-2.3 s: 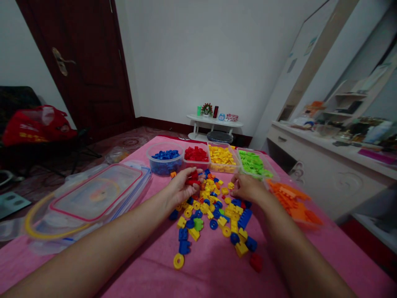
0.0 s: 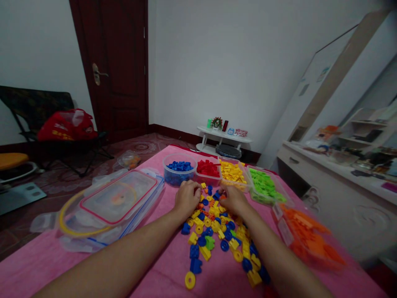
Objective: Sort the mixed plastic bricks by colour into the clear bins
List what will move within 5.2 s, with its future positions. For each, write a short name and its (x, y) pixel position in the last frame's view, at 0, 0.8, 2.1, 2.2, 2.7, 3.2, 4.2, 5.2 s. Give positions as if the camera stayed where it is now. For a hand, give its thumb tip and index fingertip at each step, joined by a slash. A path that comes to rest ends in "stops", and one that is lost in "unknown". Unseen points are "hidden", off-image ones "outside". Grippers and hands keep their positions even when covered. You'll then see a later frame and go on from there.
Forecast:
handful of orange bricks: (223, 196) (257, 203) (265, 199) (293, 196) hidden hidden hidden hidden
left hand: (198, 189)/(202, 189) (188, 187)/(190, 183) (202, 187)/(209, 189) (196, 183)/(202, 186) (189, 180)/(197, 186) (186, 180)/(190, 182) (197, 196)/(205, 196) (196, 208)/(199, 203)
right hand: (223, 200)/(220, 194) (259, 191)/(260, 188) (263, 185)/(259, 188) (290, 183)/(287, 186) (303, 186)/(293, 189) (243, 220)/(232, 211) (213, 199)/(210, 197) (210, 222)/(204, 216)

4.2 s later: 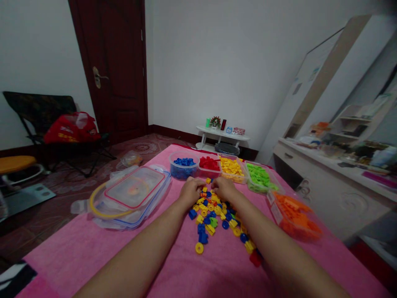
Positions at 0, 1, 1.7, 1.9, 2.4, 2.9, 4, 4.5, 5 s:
few small red bricks: hidden hidden hidden hidden (204, 182) (197, 183) hidden (220, 181) (225, 188)
left hand: (200, 187)/(208, 187) (200, 196)/(203, 193) (204, 192)/(207, 191) (208, 178)/(208, 173) (213, 180)/(216, 178) (201, 182)/(205, 179) (200, 185)/(202, 181) (220, 182)/(224, 175) (210, 177)/(214, 172)
right hand: (215, 189)/(212, 188) (213, 206)/(207, 203) (218, 187)/(215, 185) (218, 181)/(215, 181) (227, 173)/(224, 177) (282, 186)/(284, 192) (253, 212)/(254, 207) (228, 173)/(221, 177) (226, 180)/(222, 180)

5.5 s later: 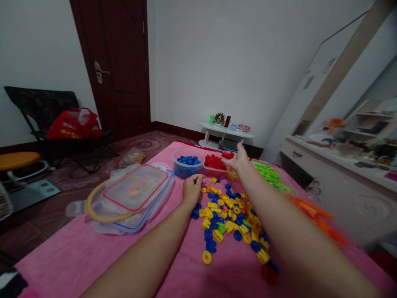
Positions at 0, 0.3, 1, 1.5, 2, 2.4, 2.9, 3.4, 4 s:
square red brick: (269, 274) (269, 274) (258, 255) (246, 217) (237, 188) (235, 191) (224, 209) stops
right hand: (239, 145)/(230, 147) (232, 142)/(222, 150) (257, 262)/(252, 234) (213, 206)/(211, 187) (237, 182)/(235, 182) (235, 184)/(234, 184) (240, 183)/(237, 180) (215, 203)/(216, 200) (208, 205)/(208, 199)

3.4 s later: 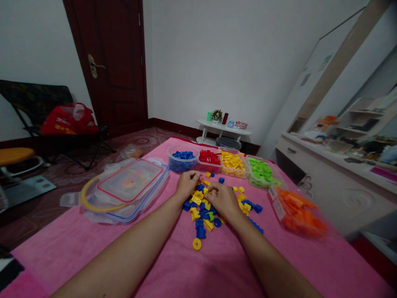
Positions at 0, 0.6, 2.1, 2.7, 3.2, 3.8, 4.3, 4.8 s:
handful of blue bricks: hidden hidden hidden hidden (226, 188) (225, 173) (210, 186) (184, 147)
left hand: (199, 174)/(202, 175) (199, 174)/(202, 175) (201, 177)/(204, 175) (198, 176)/(201, 174) (202, 190)/(206, 186) (213, 173)/(214, 175) (214, 175)/(218, 180) (192, 135)/(192, 133)
right hand: (207, 195)/(208, 192) (200, 197)/(200, 191) (229, 169)/(228, 167) (229, 190)/(223, 186) (229, 189)/(220, 181) (226, 176)/(222, 170) (219, 183)/(209, 180) (248, 163)/(242, 160)

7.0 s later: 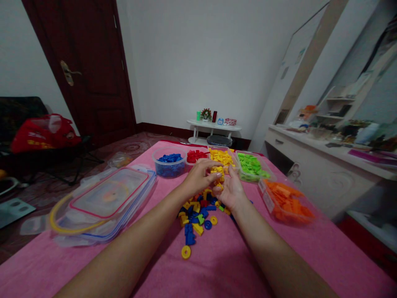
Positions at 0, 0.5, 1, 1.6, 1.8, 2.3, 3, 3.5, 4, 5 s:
handful of yellow bricks: (219, 175) (221, 181) (227, 151) hidden hidden hidden hidden hidden hidden hidden
handful of blue bricks: hidden hidden hidden hidden (220, 163) (223, 185) (235, 169) (223, 171) (211, 173) (174, 150)
left hand: (220, 174)/(222, 166) (199, 177)/(201, 173) (199, 179)/(199, 185) (195, 171)/(197, 181) (196, 172)/(197, 181) (197, 173)/(198, 182) (198, 175)/(198, 183) (198, 177)/(198, 184) (207, 166)/(214, 173) (172, 130)/(176, 137)
right hand: (228, 165)/(215, 170) (218, 172)/(215, 175) (222, 138)/(223, 145) (204, 174)/(204, 175) (218, 161)/(214, 165) (223, 191)/(218, 182) (229, 160)/(228, 162) (244, 205)/(246, 201) (206, 176)/(207, 172) (261, 139)/(237, 151)

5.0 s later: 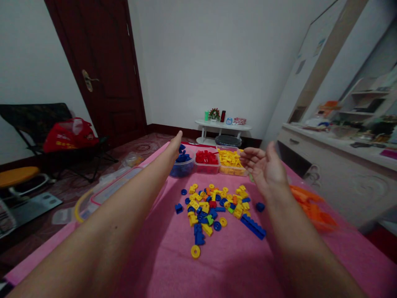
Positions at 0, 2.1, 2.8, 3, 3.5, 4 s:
right hand: (274, 138)/(248, 150) (207, 185)/(209, 191) (206, 191)/(204, 183) (209, 191)/(207, 188) (210, 176)/(208, 178) (206, 181)/(206, 184)

